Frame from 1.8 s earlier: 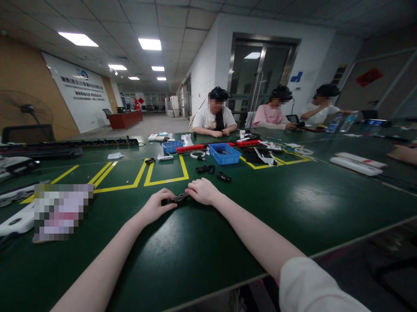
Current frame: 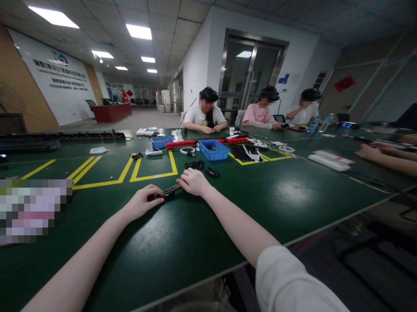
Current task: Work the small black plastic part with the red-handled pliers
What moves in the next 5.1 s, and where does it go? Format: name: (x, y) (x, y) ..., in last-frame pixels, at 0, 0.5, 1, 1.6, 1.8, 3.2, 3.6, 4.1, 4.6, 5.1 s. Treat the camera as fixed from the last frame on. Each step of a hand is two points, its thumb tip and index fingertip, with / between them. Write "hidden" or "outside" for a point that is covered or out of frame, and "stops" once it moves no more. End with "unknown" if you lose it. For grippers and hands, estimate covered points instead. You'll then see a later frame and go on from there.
right hand: (177, 181)/(183, 182) (175, 181)/(181, 182) (178, 181)/(183, 183) (178, 182)/(176, 171) (180, 180)/(178, 167) (182, 180)/(185, 182) (180, 181)/(184, 183) (183, 179)/(187, 182) (182, 179)/(185, 182) (180, 181)/(184, 183)

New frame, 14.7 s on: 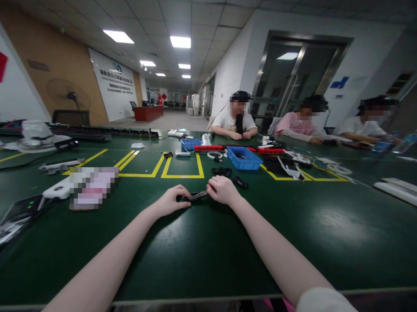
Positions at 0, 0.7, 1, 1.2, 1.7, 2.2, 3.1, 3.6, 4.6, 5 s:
right hand: (208, 186)/(210, 189) (207, 185)/(209, 189) (207, 185)/(210, 190) (208, 185)/(210, 190) (200, 193)/(209, 193) (199, 197)/(209, 193) (200, 192)/(209, 193) (204, 186)/(209, 191) stops

